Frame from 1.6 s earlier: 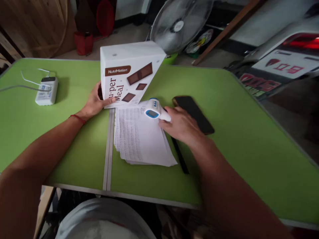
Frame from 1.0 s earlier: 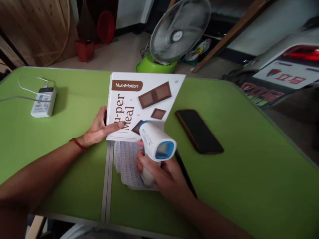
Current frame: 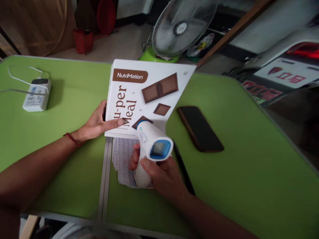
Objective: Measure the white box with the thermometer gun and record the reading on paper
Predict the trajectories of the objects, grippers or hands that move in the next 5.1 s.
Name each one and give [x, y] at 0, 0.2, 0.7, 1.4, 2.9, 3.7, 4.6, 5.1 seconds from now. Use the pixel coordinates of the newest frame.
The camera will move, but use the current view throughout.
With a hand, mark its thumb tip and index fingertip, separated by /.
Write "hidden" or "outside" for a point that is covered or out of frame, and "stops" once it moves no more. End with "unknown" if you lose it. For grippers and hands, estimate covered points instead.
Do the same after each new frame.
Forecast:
white NutriMotion box: [146, 98] [145, 97] [145, 95] hidden [111, 78] stops
white and blue thermometer gun: [151, 149] [151, 148] [152, 147] [176, 123] [180, 130] stops
stack of printed paper sheets: [129, 161] [129, 161] [129, 161] [129, 161] [148, 169] [149, 168] [149, 170] [138, 170]
right hand: [135, 156]/[133, 151] [137, 158]/[133, 153] [140, 159]/[138, 156] [173, 132]/[178, 126] [189, 128]/[195, 131] [192, 126]/[207, 123] [156, 156]/[151, 144] [154, 164]/[148, 144]

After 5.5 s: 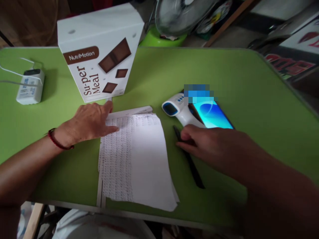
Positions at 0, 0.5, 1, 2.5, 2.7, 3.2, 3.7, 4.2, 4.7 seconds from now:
stack of printed paper sheets: [136, 158] [135, 157] [134, 154] [148, 152] stops
black pen: [189, 157] [231, 141] [203, 168] [189, 146] [183, 145] [180, 145] [176, 145] [179, 143] [180, 143]
left hand: [114, 128]/[106, 112] [137, 186]/[144, 153] [138, 183]/[142, 151] [148, 198]/[159, 179] [145, 199]/[160, 178] [145, 205]/[160, 178] stops
right hand: [178, 142]/[191, 145] [222, 118]/[218, 100] [164, 142]/[145, 124] [143, 135]/[140, 135] [143, 135]/[143, 134] [142, 135]/[142, 137] [140, 135]/[140, 137] [142, 135]/[141, 138] [143, 134]/[143, 137]

